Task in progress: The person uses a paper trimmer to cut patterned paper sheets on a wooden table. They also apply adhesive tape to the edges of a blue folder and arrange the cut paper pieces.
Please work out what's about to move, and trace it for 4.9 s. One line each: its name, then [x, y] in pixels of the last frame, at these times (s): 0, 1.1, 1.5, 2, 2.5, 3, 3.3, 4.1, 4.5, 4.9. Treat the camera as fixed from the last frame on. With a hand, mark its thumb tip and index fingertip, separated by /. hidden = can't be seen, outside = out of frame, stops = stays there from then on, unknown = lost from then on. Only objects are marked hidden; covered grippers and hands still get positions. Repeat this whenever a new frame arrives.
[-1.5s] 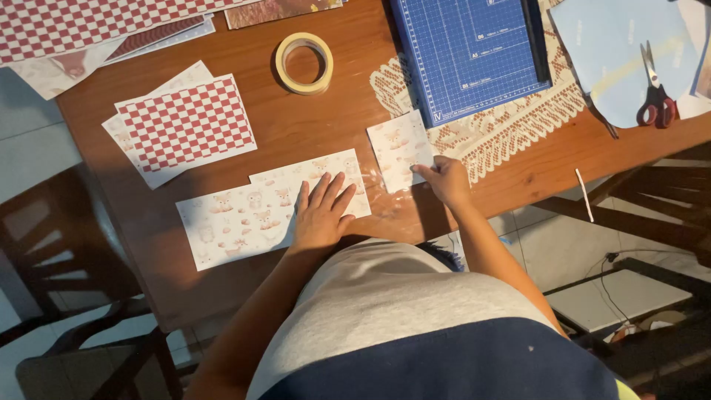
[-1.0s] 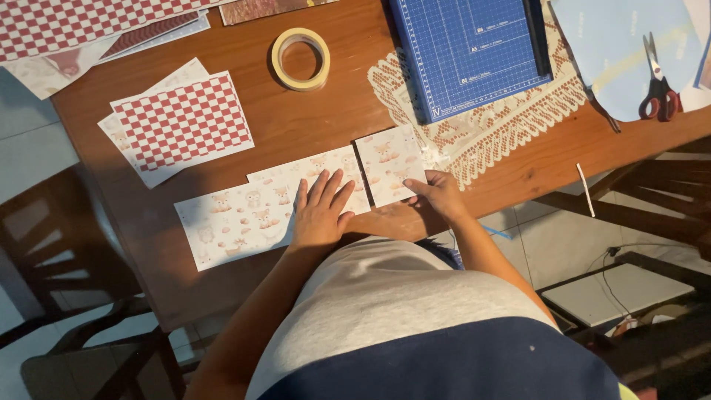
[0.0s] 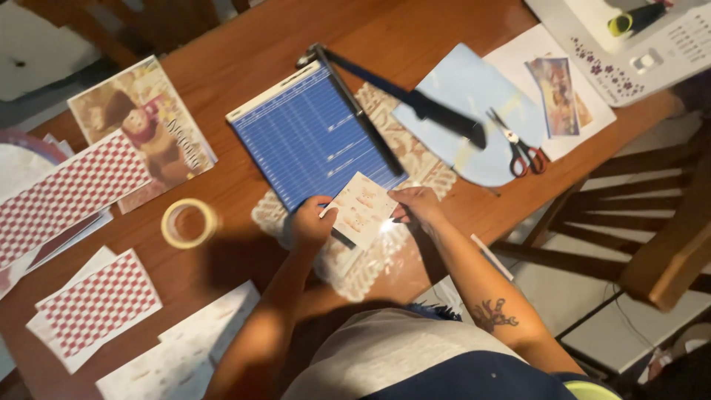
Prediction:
small square animal-print paper: [361, 210] [374, 170] [364, 158] stops
left hand: [334, 209]/[329, 201] [387, 180]/[371, 150] [379, 167]/[360, 138] stops
right hand: [390, 192]/[393, 199] [401, 163]/[403, 167] [377, 128]/[381, 134] [372, 125]/[376, 129] stops

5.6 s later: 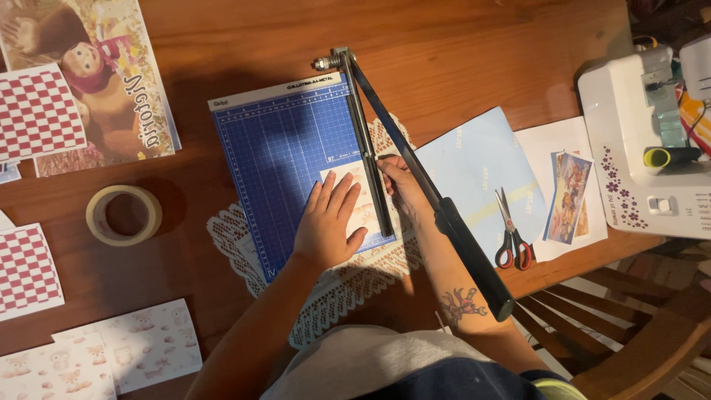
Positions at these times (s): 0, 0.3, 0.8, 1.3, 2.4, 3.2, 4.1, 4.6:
paper trimmer blade arm with black handle: [435, 200] [435, 200] [435, 200] [435, 200] [417, 211] [419, 197] [422, 219] [432, 203]
left hand: [367, 230]/[359, 185] [367, 230]/[359, 185] [366, 230]/[359, 185] [366, 232]/[360, 186] [366, 234]/[358, 188] [366, 233]/[361, 192] [362, 232]/[355, 191] [369, 252]/[351, 208]
right hand: [376, 162]/[381, 167] [377, 163]/[381, 167] [377, 162]/[381, 168] [385, 197]/[390, 197] [444, 295]/[447, 252] [435, 236]/[435, 195] [431, 241]/[523, 224] [395, 249]/[410, 238]

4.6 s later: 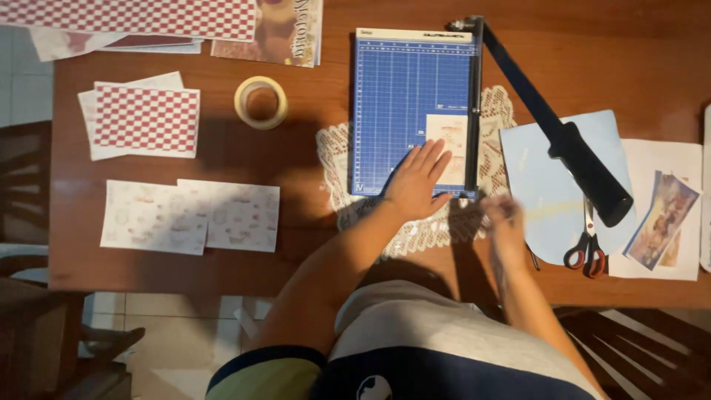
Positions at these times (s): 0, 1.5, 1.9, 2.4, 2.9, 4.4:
small square animal-print paper: [447, 150] [403, 227] [300, 241] [283, 233] [342, 254] [342, 254]
animal-print sheet with blue back: [231, 216] [231, 216] [231, 216] [231, 216] [227, 213] [250, 211]
rectangular animal-print sheet: [154, 218] [154, 218] [154, 218] [154, 218] [135, 218] [113, 223]
left hand: [451, 200]/[448, 154] [286, 253]/[270, 224] [271, 253]/[260, 227] [257, 252]/[250, 223] [149, 235]/[118, 209] [227, 191]/[209, 170]
right hand: [481, 198]/[495, 196] [421, 247]/[423, 242] [339, 230]/[339, 219] [324, 217]/[324, 199] [275, 213]/[273, 177] [258, 270]/[256, 244]

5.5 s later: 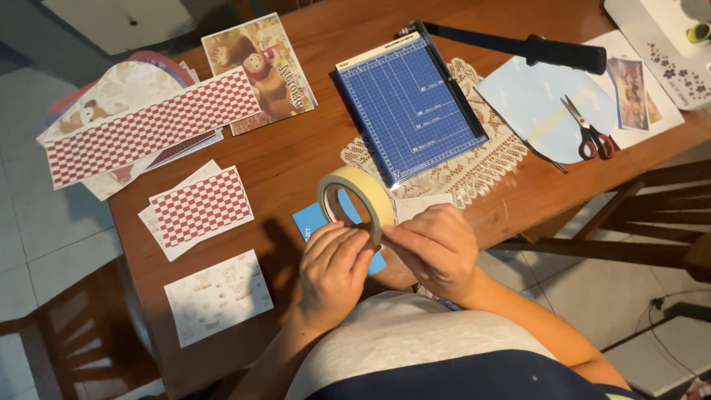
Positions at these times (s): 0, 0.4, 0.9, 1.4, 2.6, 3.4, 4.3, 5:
roll of masking tape: [355, 208] [358, 221] [366, 226] [352, 243] [279, 218] [269, 168] stops
strip of masking tape: hidden hidden hidden hidden [318, 196] [416, 143] [330, 174] [317, 202]
left hand: [373, 245]/[367, 233] [369, 256]/[374, 250] [384, 263]/[384, 254] [378, 266]/[366, 254] [296, 208]/[297, 222] [292, 175]/[281, 169] [306, 184]/[305, 188] [302, 210]/[297, 219]
right hand: [387, 235]/[385, 232] [407, 258]/[399, 249] [409, 260]/[409, 253] [374, 250]/[373, 238] [338, 180]/[339, 181] [431, 154]/[438, 151] [355, 163]/[363, 160] [331, 193]/[336, 192]

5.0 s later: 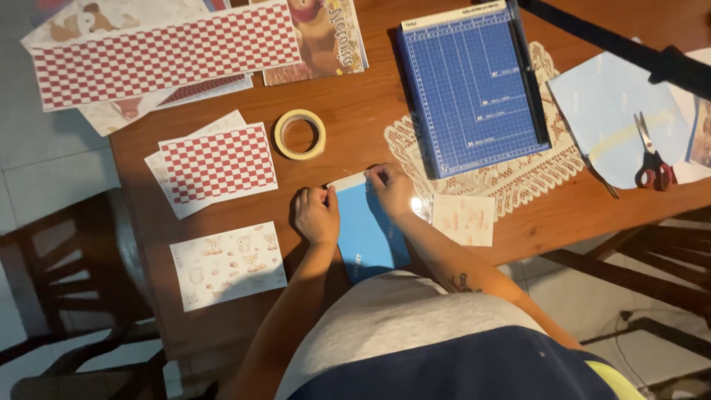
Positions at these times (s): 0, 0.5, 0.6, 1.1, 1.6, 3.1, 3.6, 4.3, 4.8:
animal-print sheet with blue back: [368, 228] [368, 228] [368, 228] [368, 228] [368, 228] [374, 227] [340, 210] [347, 234] [347, 232]
strip of masking tape: [349, 181] [350, 181] [350, 181] [350, 181] [348, 181] [354, 185] [373, 205] [399, 233] [399, 230]
left hand: [332, 188]/[325, 197] [334, 185]/[325, 197] [334, 184]/[326, 198] [335, 185]/[326, 198] [324, 196]/[315, 194] [380, 266]/[383, 251] [325, 233]/[313, 240] [364, 241]/[364, 223] [384, 246]/[389, 224]
right hand: [366, 173]/[371, 173] [366, 173]/[372, 174] [366, 174]/[373, 174] [367, 175]/[372, 174] [372, 167]/[390, 161] [394, 226]/[398, 235] [437, 164]/[425, 156] [468, 231]/[509, 218] [476, 225]/[487, 230]

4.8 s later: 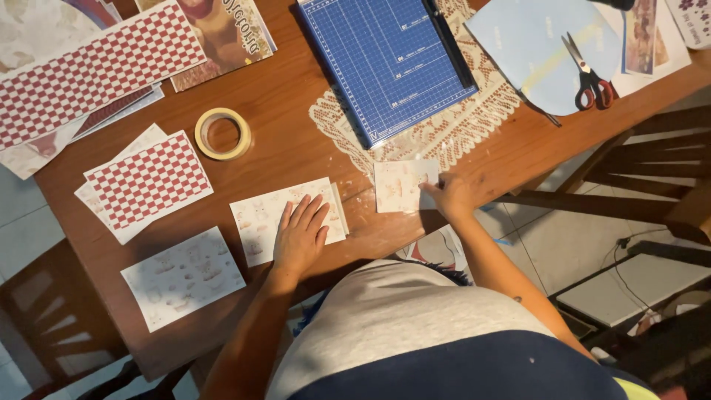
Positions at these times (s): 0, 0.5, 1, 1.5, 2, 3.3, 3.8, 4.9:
small square animal-print paper: [407, 186] [409, 192] [411, 197] [406, 199] [363, 215] stops
left hand: [329, 226]/[328, 204] [333, 223]/[332, 203] [332, 225]/[330, 204] [326, 224]/[327, 205] [327, 217]/[327, 203] [320, 212]/[327, 195] [331, 214]/[335, 194] [332, 214]/[336, 195]
right hand: [424, 187]/[435, 188] [411, 197]/[447, 166] [414, 201]/[436, 169] [415, 184]/[422, 176] [356, 186]/[363, 184] [362, 180]/[367, 178] stops

